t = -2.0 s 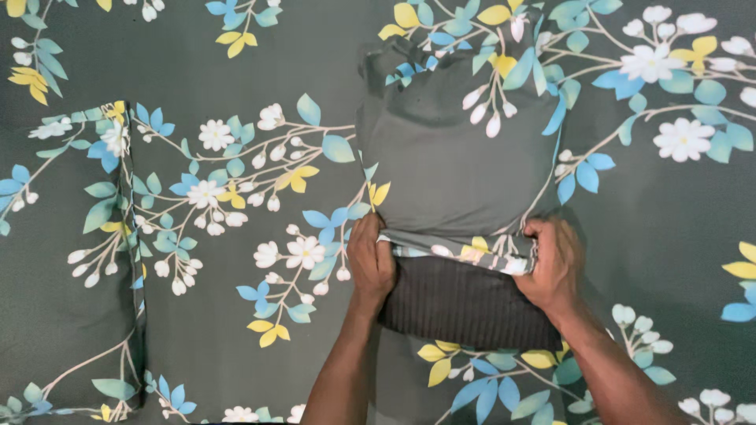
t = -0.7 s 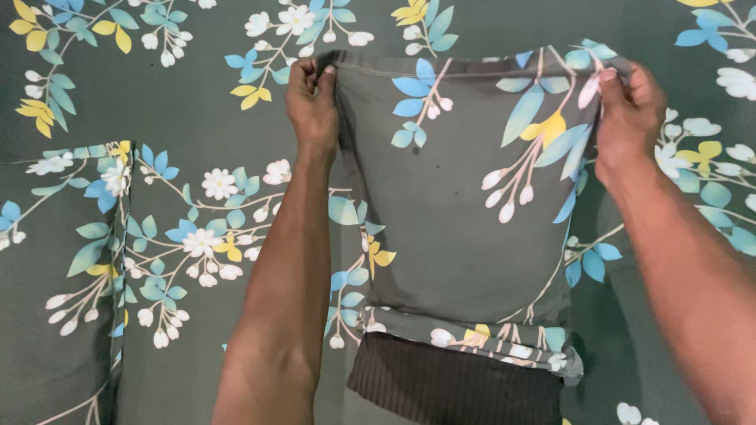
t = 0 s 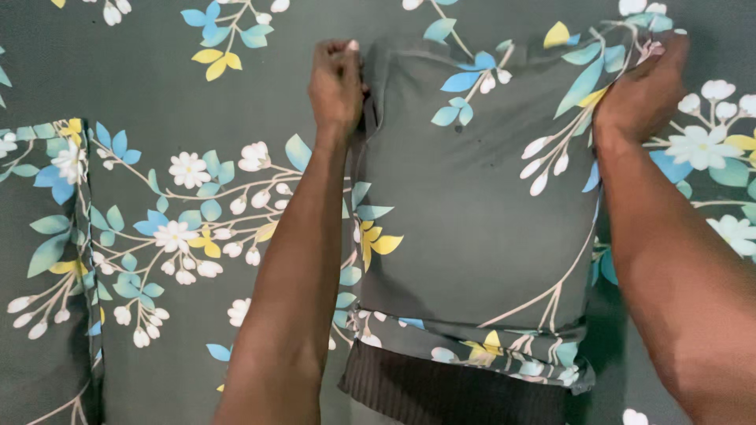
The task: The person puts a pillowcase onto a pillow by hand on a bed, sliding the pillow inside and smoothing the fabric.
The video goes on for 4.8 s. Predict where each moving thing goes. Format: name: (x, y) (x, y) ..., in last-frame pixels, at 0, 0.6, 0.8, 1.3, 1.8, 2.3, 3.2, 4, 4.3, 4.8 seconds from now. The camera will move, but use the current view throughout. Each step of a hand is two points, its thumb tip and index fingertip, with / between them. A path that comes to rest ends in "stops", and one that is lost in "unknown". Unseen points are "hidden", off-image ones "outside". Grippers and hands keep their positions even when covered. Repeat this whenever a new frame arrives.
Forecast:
gray floral pillowcase: (484, 207) (475, 200) (478, 211) (480, 233) (478, 230) (449, 262) (440, 269) (452, 241) (453, 258) (474, 231)
black striped pillow: (451, 392) (461, 411) (465, 410) outside outside outside (458, 415) (510, 382) (463, 401) (464, 373)
left hand: (349, 46)/(348, 55) (452, 264)/(431, 211) (455, 262)/(445, 213) (460, 279)/(443, 226) (466, 281)/(428, 224) (371, 353)/(346, 340) (421, 393)/(377, 336) (418, 337)/(413, 316) (411, 361)/(391, 336) (573, 424)/(554, 374)
right hand: (654, 55)/(653, 46) (474, 261)/(480, 212) (460, 282)/(479, 226) (463, 290)/(494, 230) (472, 282)/(517, 228) (473, 294)/(509, 253) (369, 333)/(367, 326) (376, 371)/(359, 346) (513, 349)/(533, 323) (587, 308)/(581, 298)

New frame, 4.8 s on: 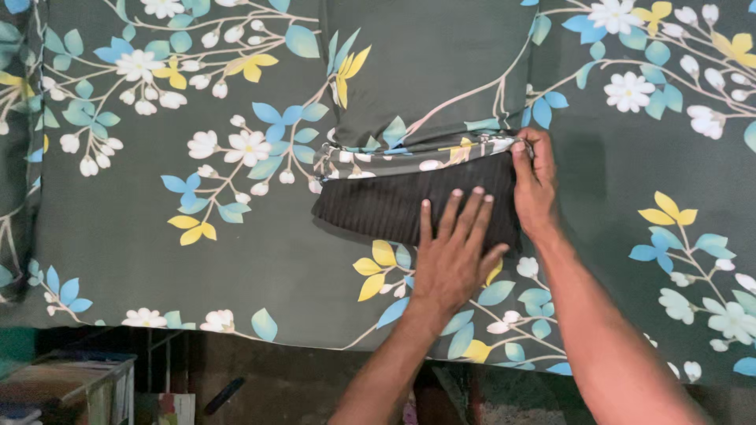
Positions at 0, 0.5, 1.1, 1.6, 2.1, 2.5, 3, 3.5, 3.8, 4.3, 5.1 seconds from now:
gray floral pillowcase: (428, 77) (441, 79) (444, 81) (445, 89) (445, 96) (437, 108) (438, 109) (427, 86) (428, 77) (420, 77) (423, 95)
black striped pillow: (408, 207) (414, 204) (406, 195) (412, 195) (448, 204) (444, 219) (434, 221) (428, 216) (431, 215) (431, 211) (448, 218)
left hand: (497, 246)/(484, 196) (518, 222)/(509, 166) (507, 190)/(501, 180) (475, 213)/(465, 180) (445, 183)/(435, 160) (440, 215)/(425, 204) (339, 178)/(328, 151) (336, 158)/(339, 161) (343, 163)/(342, 171) (346, 182)/(349, 193) (327, 208)/(326, 193)
right hand: (517, 149)/(514, 145) (528, 164)/(524, 161) (525, 183)/(519, 180) (510, 179)/(537, 166) (426, 235)/(434, 214) (430, 237)/(435, 228) (422, 244)/(408, 233) (411, 252)/(378, 237) (406, 241)/(374, 226) (411, 219)/(374, 190) (379, 238)/(381, 208)

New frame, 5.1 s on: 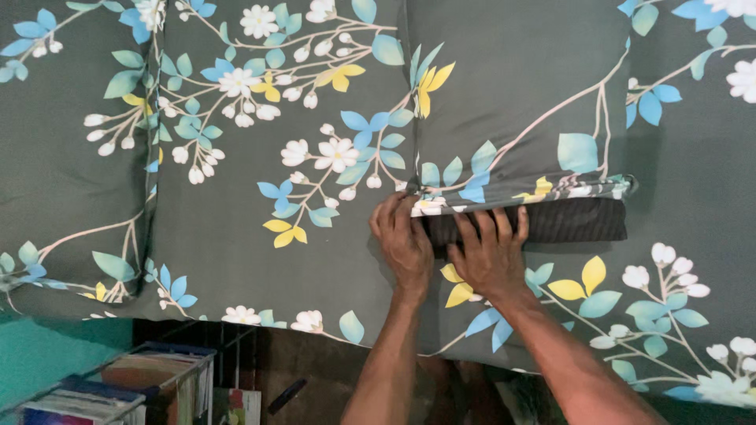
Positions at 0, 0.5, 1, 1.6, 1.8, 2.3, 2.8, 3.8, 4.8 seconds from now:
gray floral pillowcase: (517, 94) (514, 102) (516, 103) (516, 112) (516, 114) (528, 125) (540, 116) (515, 115) (524, 134)
black striped pillow: (532, 222) (537, 213) (553, 217) (526, 229) (526, 225) (499, 220) (474, 229) hidden hidden
left hand: (408, 211)/(409, 196) (423, 186)/(427, 195) (426, 213)/(417, 206) (442, 222)/(415, 205) (449, 225)/(434, 205) (571, 248)/(574, 201) (563, 234)/(553, 201) (549, 234)/(532, 224) (555, 237)/(546, 230)
right hand: (452, 243)/(460, 212) (460, 220)/(468, 185) (448, 226)/(457, 201) (575, 199)/(577, 178) (586, 182)/(581, 169) (591, 171)/(591, 166) (598, 208)/(599, 203) (584, 252)/(594, 231) (616, 242)/(623, 215)

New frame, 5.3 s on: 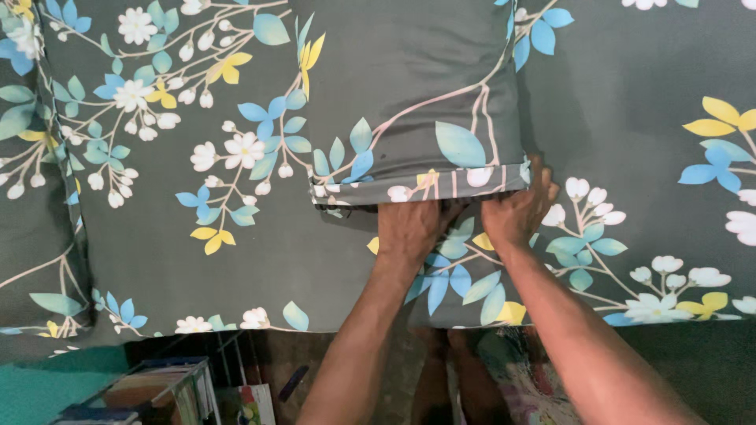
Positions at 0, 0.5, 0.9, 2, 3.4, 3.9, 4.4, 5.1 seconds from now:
gray floral pillowcase: (411, 94) (415, 73) (408, 76) (406, 88) (398, 86) (405, 53) (414, 57) (419, 70)
left hand: (456, 198)/(440, 168) (439, 146)/(439, 122) (439, 170)/(439, 144) (404, 185)/(396, 158) (317, 230)/(307, 203) (381, 75)/(342, 35) outside outside
right hand: (483, 181)/(517, 157) (490, 185)/(517, 178) (473, 179)/(520, 164) (472, 180)/(501, 172) (465, 177)/(501, 173) (439, 192)/(500, 181) (436, 204)/(497, 190) (541, 192)/(524, 186)

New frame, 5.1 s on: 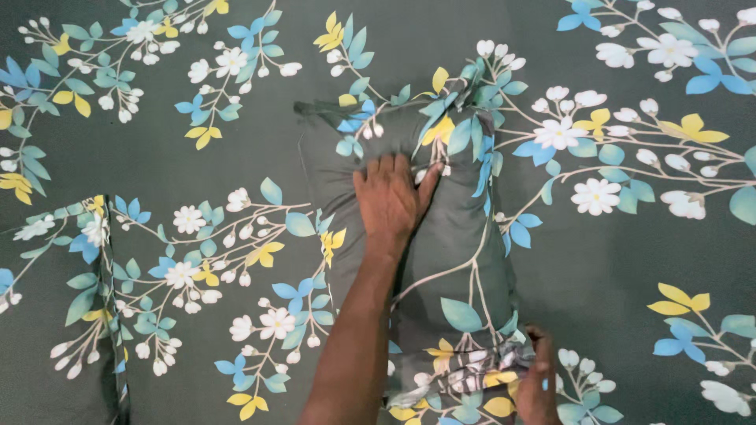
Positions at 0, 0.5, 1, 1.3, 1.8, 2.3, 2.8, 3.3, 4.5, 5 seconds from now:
gray floral pillowcase: (425, 248) (419, 251) (415, 249) (415, 253) (410, 250) (419, 250) (421, 251) (421, 235) (415, 243) (419, 247)
left hand: (437, 171)/(407, 176) (432, 191)/(408, 150) (429, 186)/(410, 150) (429, 192)/(427, 160) (428, 208)/(436, 182) (438, 191)/(433, 164) (442, 189)/(433, 162) (473, 124)/(472, 106) (443, 116)/(421, 121) (472, 150)/(466, 141)
right hand: (547, 348)/(531, 330) (457, 203)/(472, 173) (453, 175)/(459, 173) (457, 178)/(463, 192) (451, 179)/(447, 172) (472, 165)/(467, 169) (476, 154)/(470, 158) (473, 174)/(476, 180) (462, 187)/(464, 190) (465, 202)/(465, 199)

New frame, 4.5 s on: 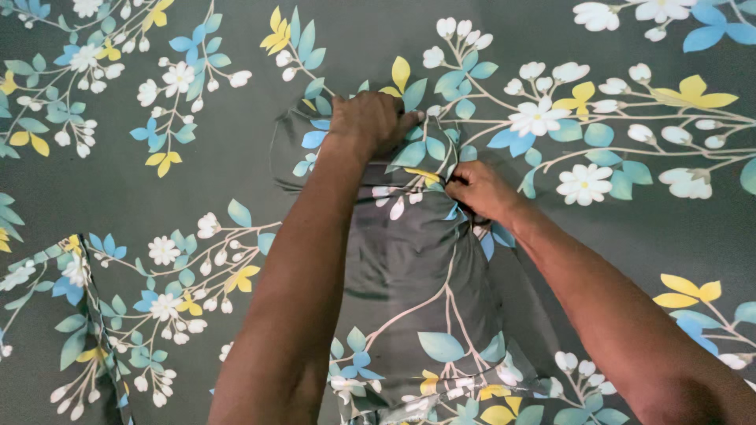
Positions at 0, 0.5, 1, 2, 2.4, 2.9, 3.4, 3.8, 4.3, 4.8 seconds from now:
gray floral pillowcase: (402, 260) (407, 265) (405, 257) (411, 248) (420, 263) (420, 277) (412, 268) (398, 253) (370, 292) (370, 281)
left hand: (417, 116)/(392, 121) (453, 153)/(447, 140) (440, 122)/(446, 104) (444, 92)/(427, 62) (436, 187)/(437, 173) (454, 210)/(435, 179) (406, 198)/(405, 186) (315, 195)/(306, 175) (311, 203)/(304, 199) (283, 211)/(289, 206)
right hand: (449, 189)/(453, 190) (454, 205)/(455, 200) (466, 178)/(462, 168) (469, 212)/(466, 204) (468, 212)/(465, 198) (471, 218)/(467, 193) (473, 221)/(466, 207) (482, 217)/(477, 201) (332, 232)/(310, 201) (326, 244)/(311, 216)

